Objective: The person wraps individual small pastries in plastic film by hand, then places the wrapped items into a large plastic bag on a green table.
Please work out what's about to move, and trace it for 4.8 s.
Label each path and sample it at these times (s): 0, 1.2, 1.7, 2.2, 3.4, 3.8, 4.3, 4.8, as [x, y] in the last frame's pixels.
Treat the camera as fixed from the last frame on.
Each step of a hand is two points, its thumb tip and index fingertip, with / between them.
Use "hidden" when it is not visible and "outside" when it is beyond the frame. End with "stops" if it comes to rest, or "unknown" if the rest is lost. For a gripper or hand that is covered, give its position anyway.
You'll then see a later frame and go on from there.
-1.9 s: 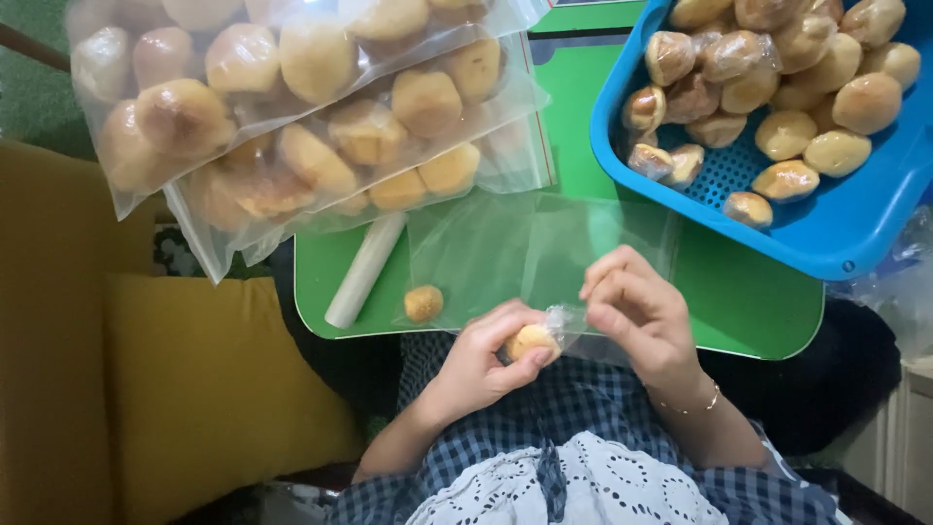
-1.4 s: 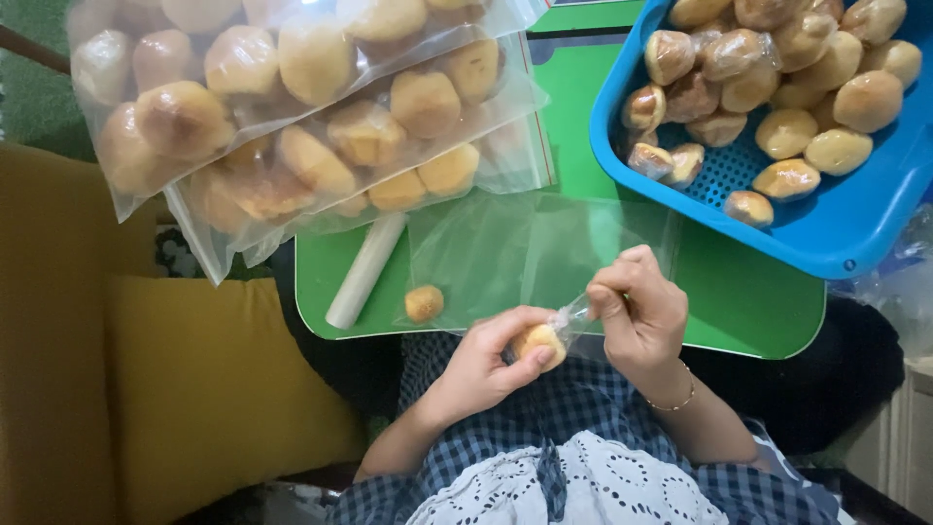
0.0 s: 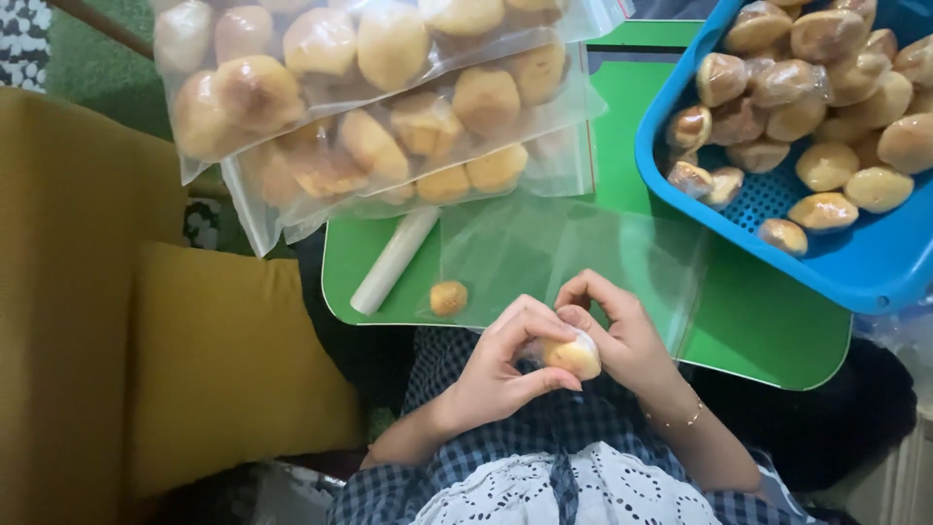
small pale wrapped pastry: [571, 354] [531, 303] [546, 300] [541, 307] [542, 326] [546, 327] [564, 337] [567, 343]
left hand: [579, 383]/[574, 333] [535, 322]/[529, 278] [552, 320]/[537, 279] [542, 322]/[545, 285] [546, 338]/[540, 304] [553, 342]/[546, 306] [570, 359]/[561, 318] [567, 367]/[564, 327]
right hand: [557, 308]/[556, 314] [578, 318]/[566, 299] [559, 318]/[568, 285] [639, 276]/[621, 262] [624, 300]/[620, 314] [617, 338]/[602, 324] [634, 311]/[626, 325] [633, 314]/[631, 313]

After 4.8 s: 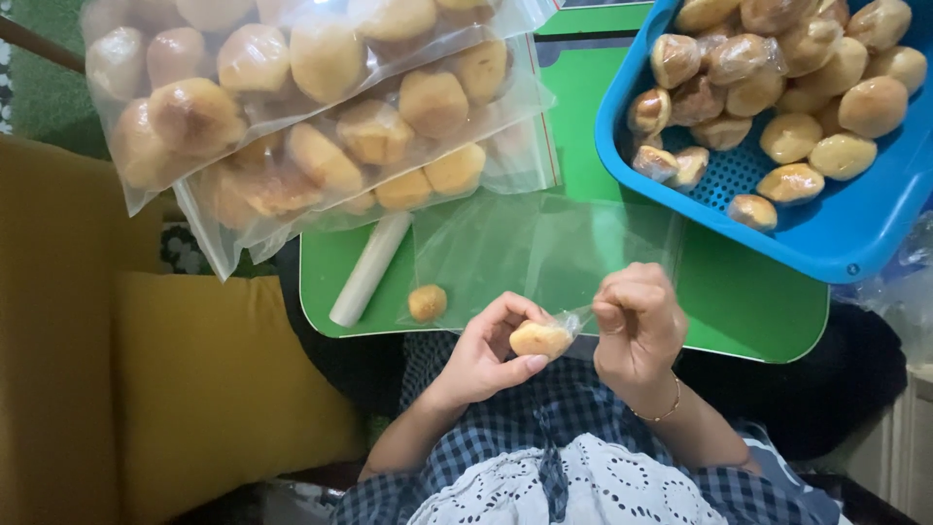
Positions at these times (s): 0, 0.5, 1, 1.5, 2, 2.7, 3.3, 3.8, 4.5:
small pale wrapped pastry: [541, 340] [559, 351] [559, 356] [549, 337] [547, 328] [541, 338] [528, 327] [514, 317] [529, 314]
left hand: [545, 363]/[540, 323] [563, 371]/[556, 333] [567, 385]/[563, 335] [541, 356]/[534, 310] [541, 345]/[521, 270] [538, 365]/[535, 287] [532, 346]/[531, 309] [522, 333]/[521, 304] [534, 327]/[508, 254]
right hand: [599, 306]/[599, 304] [612, 292]/[604, 301] [556, 291]/[556, 301] [537, 293]/[538, 300] [533, 294]/[537, 288] [541, 291]/[536, 246] [581, 370]/[546, 336] [529, 377]/[508, 327] [510, 340]/[509, 283]

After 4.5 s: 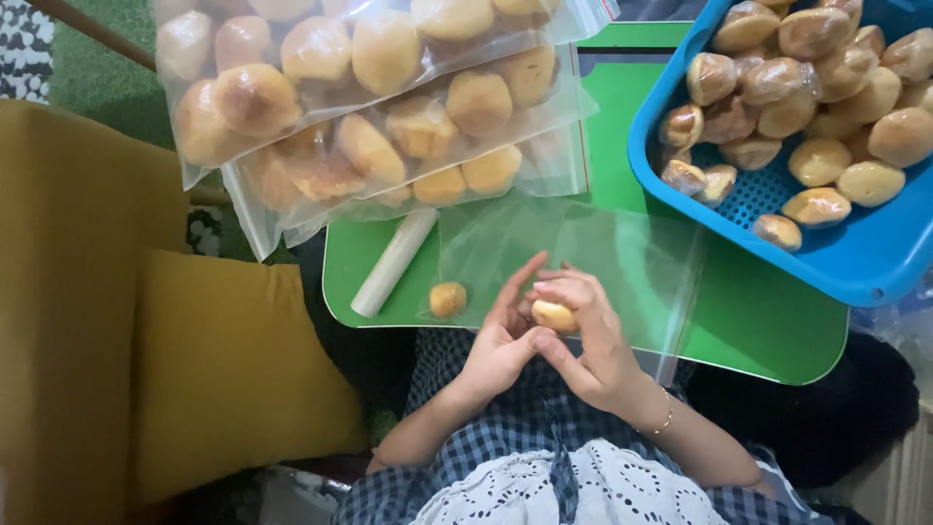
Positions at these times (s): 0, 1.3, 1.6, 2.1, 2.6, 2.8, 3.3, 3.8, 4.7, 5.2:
small pale wrapped pastry: [554, 315] [625, 305] [624, 314] [642, 289] [724, 321] [713, 326] [679, 353] [667, 309] [508, 308] [436, 268]
clear zip bag, nearly empty: [564, 271] [564, 271] [564, 271] [564, 271] [564, 271] [564, 271] [557, 277] [566, 282] [572, 293] [579, 303]
left hand: [557, 329]/[534, 256] [574, 330]/[569, 288] [578, 345]/[574, 292] [540, 328]/[542, 284] [628, 351]/[627, 331] [653, 348]/[643, 312] [660, 322]/[637, 326] [665, 329]/[654, 330] [696, 395]/[673, 393] [712, 404]/[684, 407]
right hand: [535, 337]/[538, 282] [583, 315]/[586, 284] [584, 333]/[582, 295] [646, 307]/[642, 268] [723, 311]/[697, 306] [717, 313]/[689, 309] [682, 349]/[654, 317] [672, 320]/[673, 309] [528, 314]/[521, 295] [468, 268]/[470, 254]

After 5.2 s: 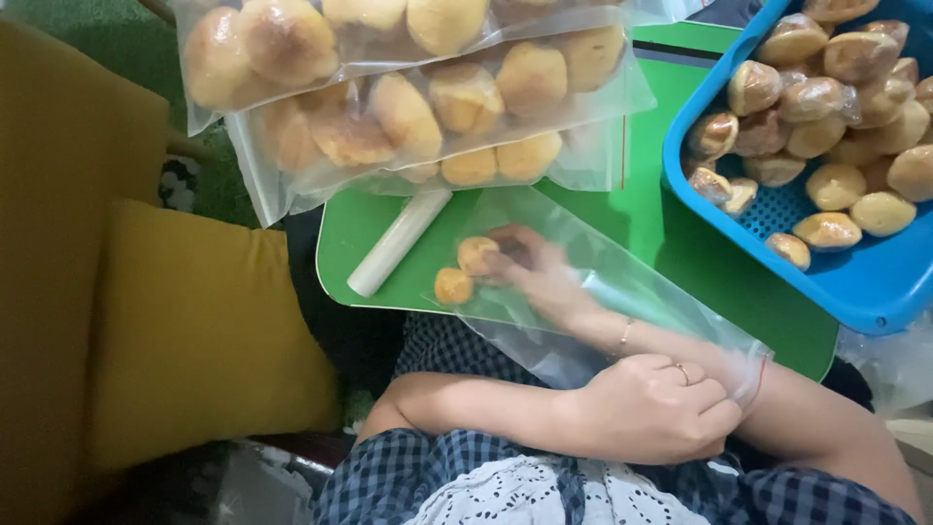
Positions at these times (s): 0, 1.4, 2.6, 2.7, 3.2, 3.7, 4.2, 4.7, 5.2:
small golden-brown pastry: [813, 99] [813, 99] [813, 99] [813, 99] [813, 99] [813, 99] [813, 99] [803, 116] [770, 253]
clear zip bag, nearly empty: [601, 303] [609, 305] [595, 295] [570, 296] [565, 287] [551, 298] [551, 292] [560, 286] [558, 283]
blue plastic basket: [837, 165] [837, 165] [817, 157] [798, 154] [818, 160] [818, 160] [818, 160] [818, 160] [813, 152]
crumpled scrap of clear film: hidden hidden hidden hidden hidden hidden hidden [842, 100] [780, 250]
left hand: [728, 417]/[699, 418] [498, 412]/[521, 390] [513, 291]/[496, 254] [536, 296]/[528, 238] [561, 299]/[550, 245] [562, 305]/[550, 246] [519, 356]/[581, 306] [571, 364]/[629, 313] [564, 359]/[630, 306]
right hand: [483, 256]/[483, 241] [522, 264]/[515, 248] [750, 322]/[760, 323] [727, 327]/[740, 363] [553, 360]/[560, 287] [710, 358]/[719, 321] [888, 209]/[912, 209] [858, 89]/[872, 73] [789, 247]/[796, 261]

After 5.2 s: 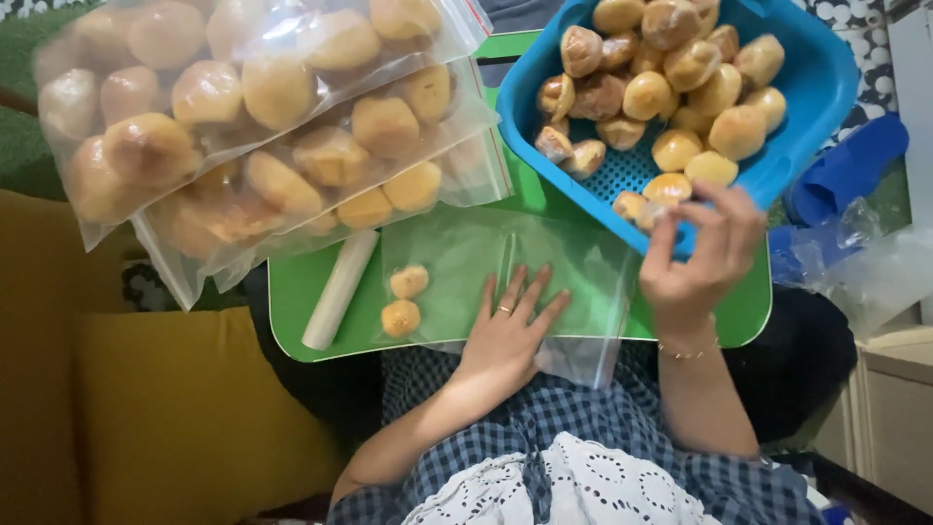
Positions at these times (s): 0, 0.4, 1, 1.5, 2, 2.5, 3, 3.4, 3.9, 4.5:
small golden-brown pastry: [656, 216] [702, 160] [573, 274] [508, 307] [508, 321] [512, 305] [506, 355] [522, 309] [503, 288] [488, 279]
blue plastic basket: [678, 117] [677, 66] stops
crumpled scrap of clear film: [660, 211] [715, 153] [593, 265] [547, 286] [548, 291] [552, 294] [579, 307] [644, 312] outside [914, 247]
left hand: [524, 359]/[565, 294] [570, 344]/[568, 275] [532, 326]/[515, 248] [513, 330]/[495, 288] [481, 304]/[521, 300] [513, 321]/[511, 282] [486, 366]/[533, 347] [508, 330]/[521, 296] [494, 306]/[499, 280] [480, 301]/[474, 271]
right hand: [667, 207]/[675, 218] [737, 148]/[738, 150] [611, 242]/[624, 248] [572, 261]/[579, 263] [572, 270]/[581, 270] [576, 289]/[582, 289] [634, 255]/[639, 260] [756, 294]/[763, 297] outside outside

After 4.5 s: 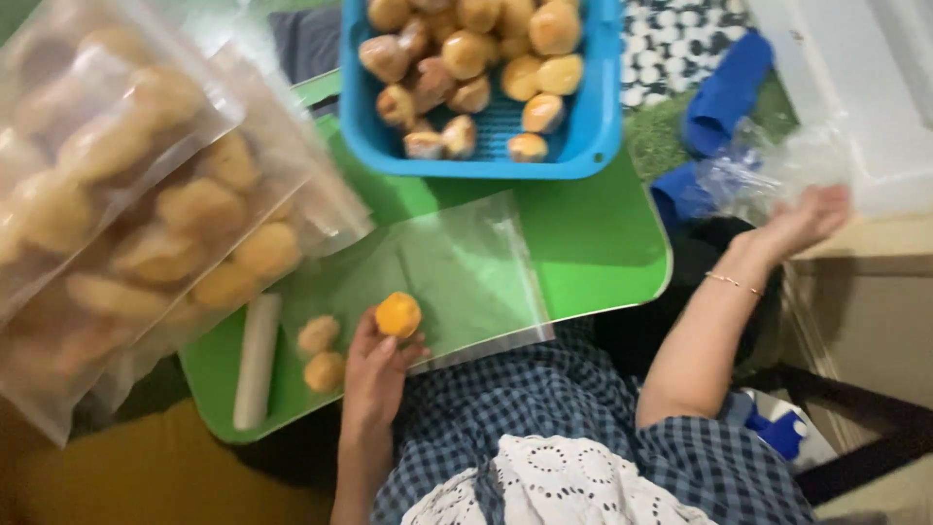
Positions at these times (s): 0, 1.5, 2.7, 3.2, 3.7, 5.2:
small golden-brown pastry: [397, 315] [431, 291] [430, 310] stops
roll of plastic film: [257, 362] [274, 349] [436, 348] [432, 364] [448, 376] [429, 335]
left hand: [393, 339]/[384, 310] [244, 366]/[209, 353] [420, 381]/[409, 332] [439, 377]/[416, 336] [476, 390]/[451, 359] [431, 325]/[395, 309]
right hand: [812, 191]/[850, 195] [445, 294]/[418, 280] [449, 349]/[435, 328] [461, 339]/[461, 349] [509, 304]/[507, 309] [511, 235]/[517, 226]

